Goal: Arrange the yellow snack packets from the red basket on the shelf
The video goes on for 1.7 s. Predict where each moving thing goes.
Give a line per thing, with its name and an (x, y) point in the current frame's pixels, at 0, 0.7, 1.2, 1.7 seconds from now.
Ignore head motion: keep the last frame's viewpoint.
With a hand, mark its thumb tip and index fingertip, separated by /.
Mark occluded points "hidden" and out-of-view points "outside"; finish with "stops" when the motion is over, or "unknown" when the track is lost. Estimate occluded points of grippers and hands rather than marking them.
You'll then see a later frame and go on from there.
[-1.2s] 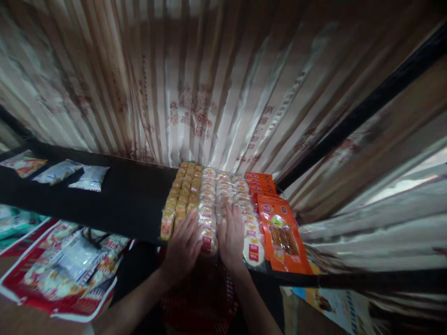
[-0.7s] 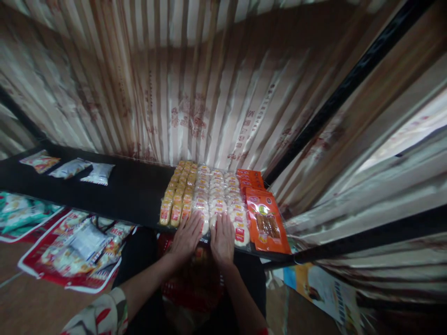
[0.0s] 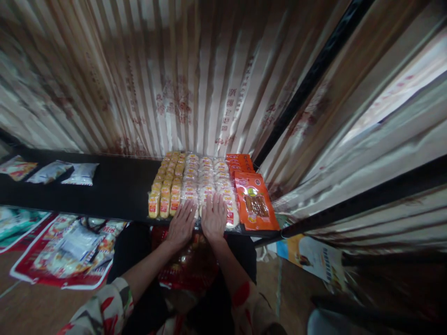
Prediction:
left hand: (193, 220)/(197, 207) (196, 223)/(200, 208) (196, 222)/(200, 207) (192, 258)/(199, 248)
right hand: (205, 208)/(208, 196) (215, 212)/(219, 201) (212, 213)/(218, 201) (199, 252)/(194, 235)

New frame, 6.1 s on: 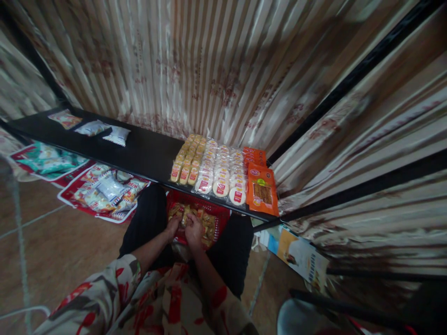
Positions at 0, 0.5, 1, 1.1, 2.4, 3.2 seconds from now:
small yellow snack packet: (186, 216) (186, 216) (189, 215) (190, 214) (185, 190) (166, 159)
right hand: (190, 221)/(185, 215) (189, 220)/(187, 213) (187, 216)/(186, 214) (188, 215)/(186, 217) (183, 188)/(187, 183) (162, 156)/(161, 154)

